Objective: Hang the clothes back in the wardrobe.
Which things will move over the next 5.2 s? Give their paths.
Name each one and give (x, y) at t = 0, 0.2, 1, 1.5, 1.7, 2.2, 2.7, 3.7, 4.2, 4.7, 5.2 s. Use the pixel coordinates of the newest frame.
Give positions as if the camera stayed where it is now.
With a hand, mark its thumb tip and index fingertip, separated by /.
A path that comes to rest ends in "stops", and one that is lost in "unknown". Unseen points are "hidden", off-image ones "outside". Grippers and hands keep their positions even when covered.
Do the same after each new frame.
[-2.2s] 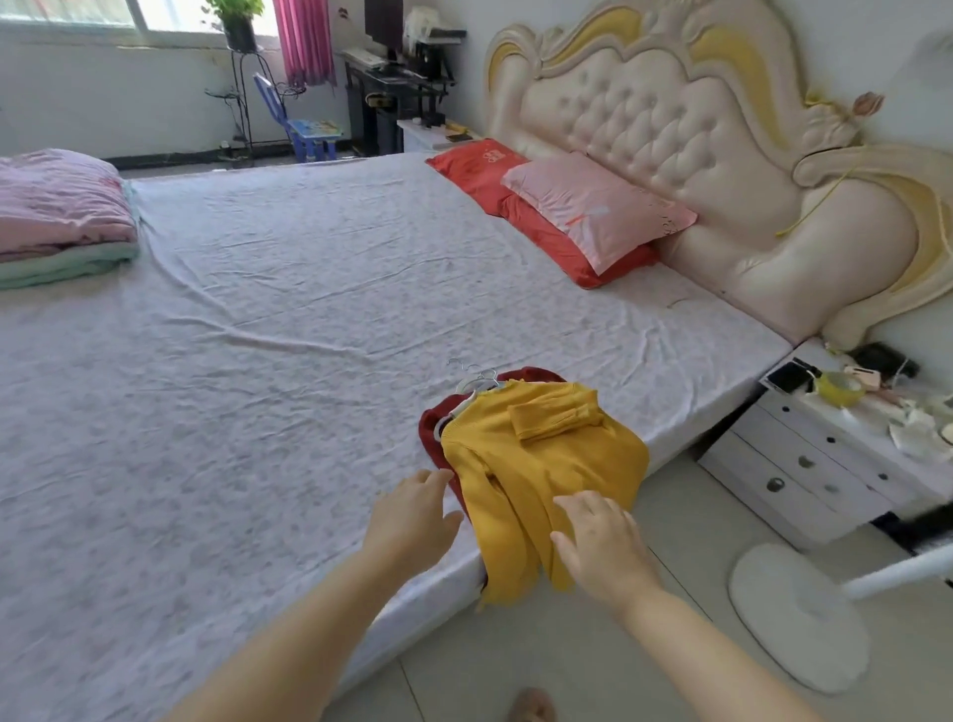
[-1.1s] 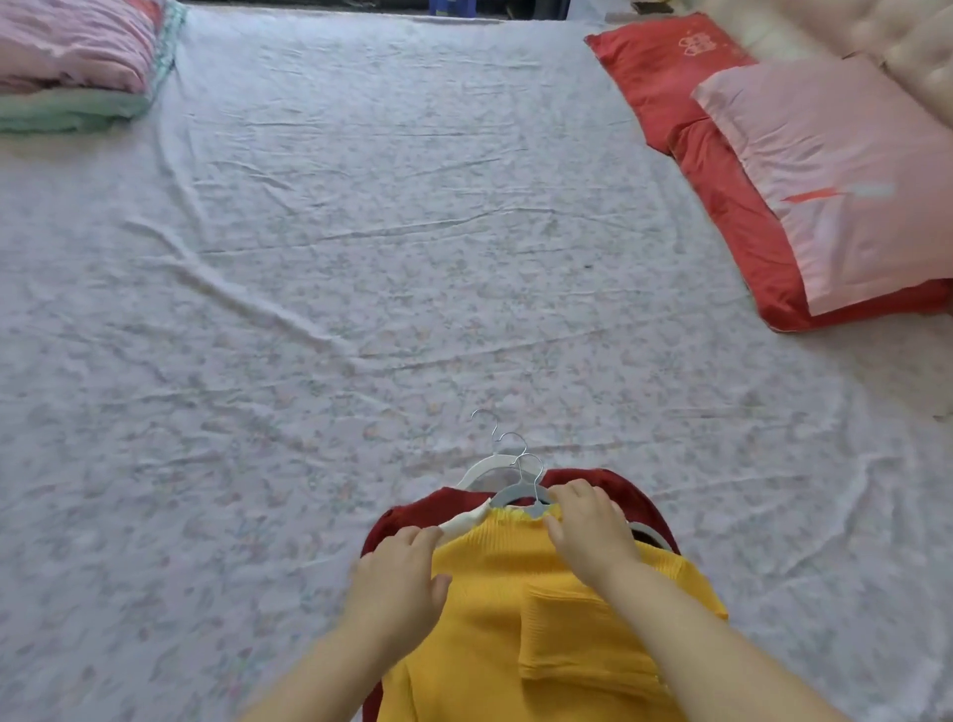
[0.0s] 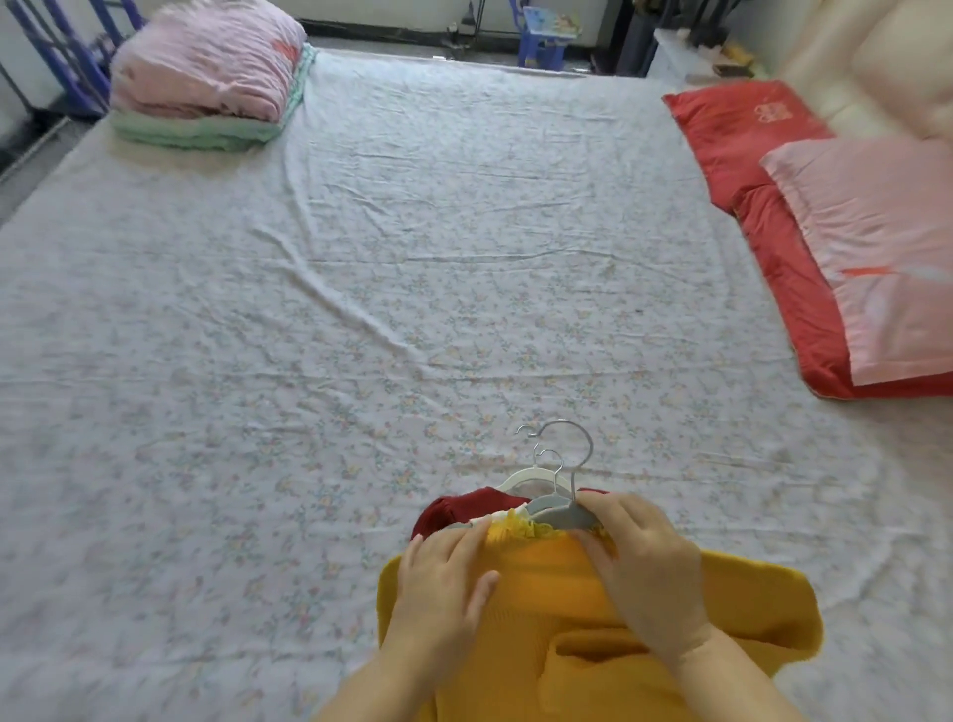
yellow ribbed sweater on a hanger: (551, 633) (498, 633) hidden hidden hidden hidden hidden hidden hidden hidden hidden
left hand: (494, 557)/(488, 500) (389, 589)/(390, 538) unknown
right hand: (566, 523)/(577, 495) (492, 532)/(490, 490) unknown

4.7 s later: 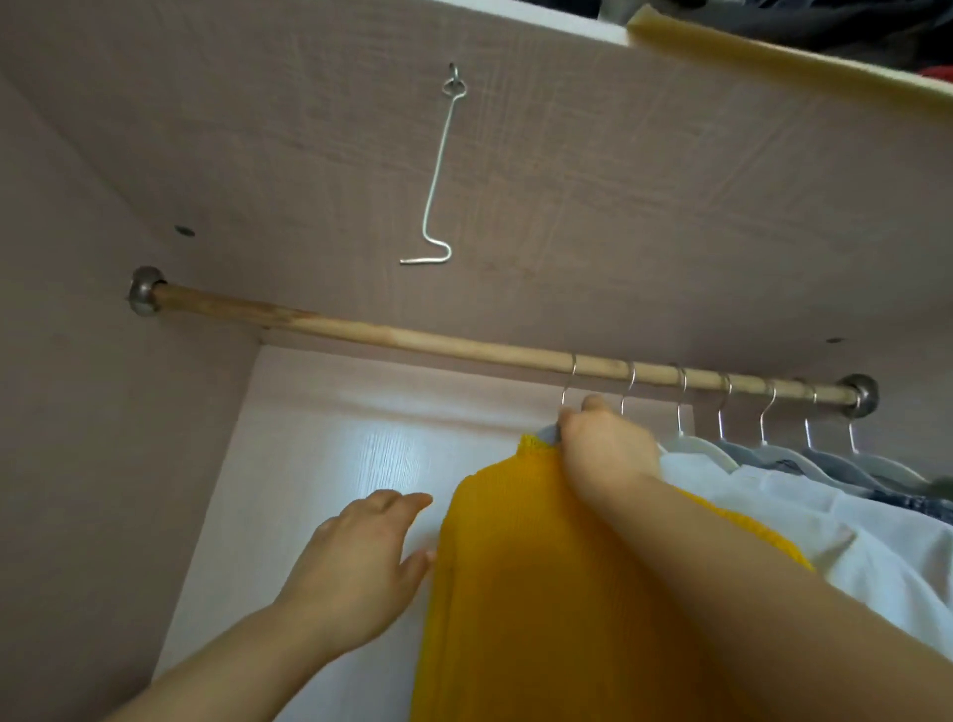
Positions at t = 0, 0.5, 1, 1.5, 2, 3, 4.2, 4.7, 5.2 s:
left hand: (440, 529)/(441, 467) (368, 639)/(365, 563) unknown
right hand: (585, 433)/(570, 419) (474, 599)/(463, 539) outside unknown

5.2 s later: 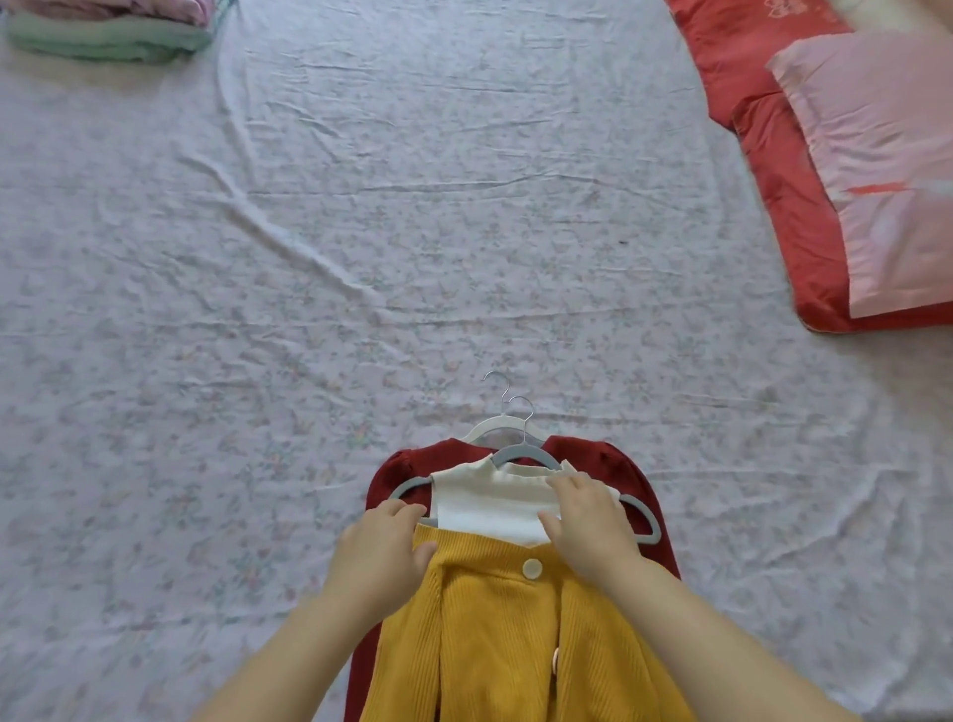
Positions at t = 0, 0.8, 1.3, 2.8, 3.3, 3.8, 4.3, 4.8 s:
yellow and white buttoned top on a hanger: (514, 618) (510, 584) (499, 657) hidden hidden hidden hidden hidden
left hand: (438, 528)/(427, 491) (451, 496)/(441, 459) (428, 533)/(435, 482) unknown
right hand: (538, 501)/(544, 468) (532, 452)/(536, 445) (532, 555)/(540, 513) unknown

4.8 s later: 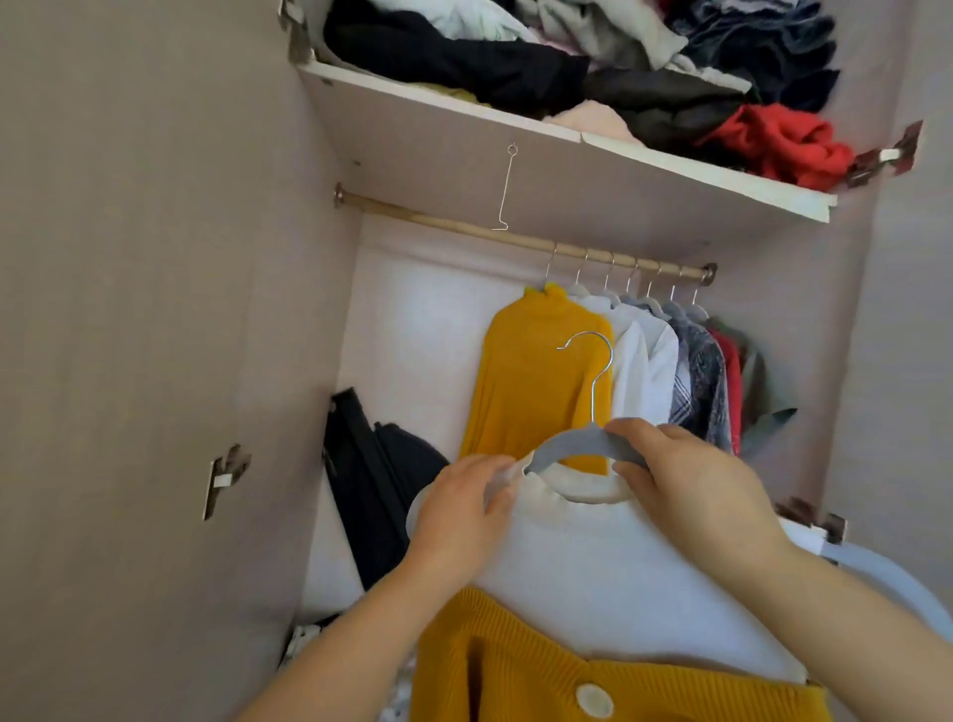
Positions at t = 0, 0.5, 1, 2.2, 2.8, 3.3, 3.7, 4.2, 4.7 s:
yellow and white buttoned top on a hanger: (603, 648) (538, 444) (520, 363) (500, 429) hidden hidden hidden hidden hidden
left hand: (514, 476)/(518, 446) (488, 357)/(490, 345) (462, 312)/(464, 296) (384, 482)/(373, 457) outside unknown
right hand: (612, 452)/(599, 406) (551, 337)/(543, 326) (535, 271)/(531, 266) (413, 477)/(407, 451) outside unknown

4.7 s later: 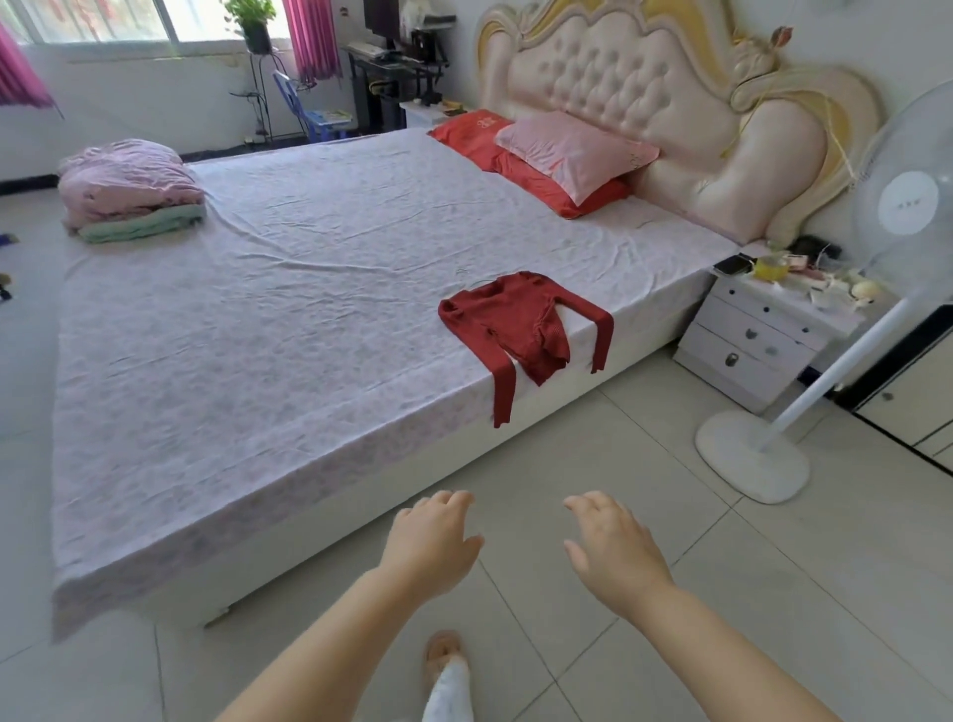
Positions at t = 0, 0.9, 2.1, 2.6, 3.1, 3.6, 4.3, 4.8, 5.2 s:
dark red long-sleeve top on a hanger: (518, 320) (518, 320) (518, 320) (499, 319) (506, 272) (496, 208) (492, 198) (428, 481) hidden
left hand: (483, 526)/(472, 484) (514, 281)/(501, 273) (464, 283)/(454, 282) (458, 290)/(449, 289) (471, 253)/(460, 246) (453, 201)/(449, 204) (408, 189)/(383, 179) unknown
right hand: (561, 530)/(560, 489) (553, 275)/(546, 264) (481, 272)/(475, 272) (483, 281)/(478, 281) (491, 240)/(482, 224) (483, 192)/(469, 171) (417, 138)/(394, 117) (189, 350)/(67, 369) unknown

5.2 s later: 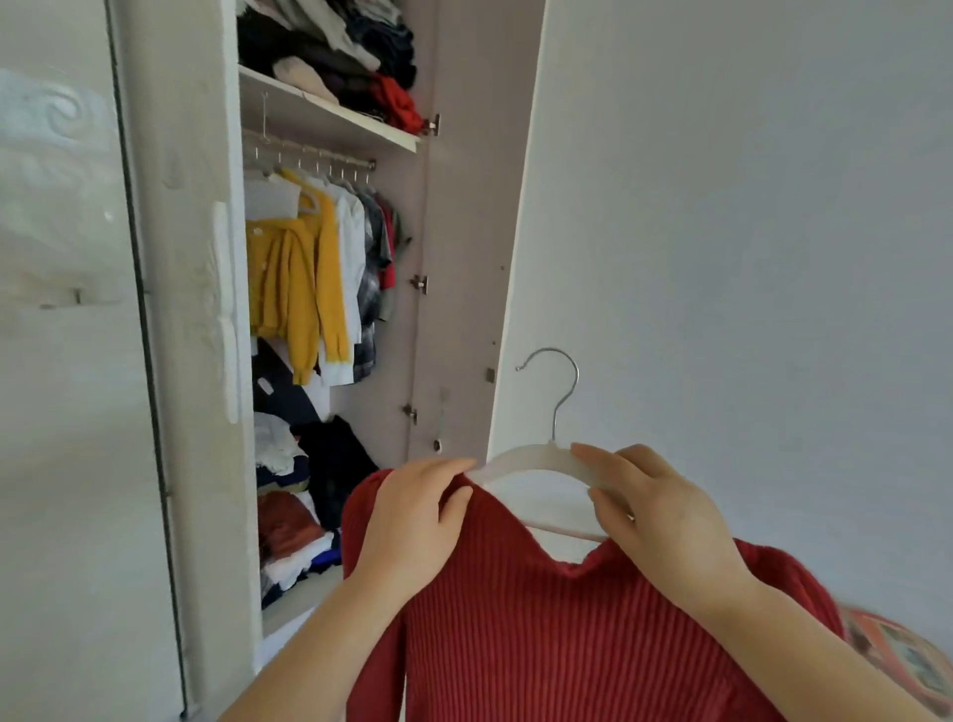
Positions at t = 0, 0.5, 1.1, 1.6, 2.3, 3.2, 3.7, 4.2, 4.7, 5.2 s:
dark red long-sleeve top on a hanger: (551, 640) (463, 451) (392, 365) (332, 308) (258, 233) (238, 228) (245, 244) stops
left hand: (465, 484)/(476, 456) (406, 360)/(411, 346) (344, 303)/(345, 293) (290, 257)/(289, 243) (221, 186)/(217, 170) (202, 185)/(196, 169) (218, 228)/(209, 213) (255, 296)/(242, 283) (296, 309)/(282, 294) (327, 289)/(316, 266)
right hand: (596, 490)/(571, 446) (484, 356)/(467, 331) (398, 299)/(387, 284) (334, 250)/(325, 236) (264, 175)/(261, 170) (236, 168)/(233, 159) (242, 243)/(240, 232) (284, 300)/(277, 289) (322, 312)/(316, 301) (339, 309)/(334, 292)

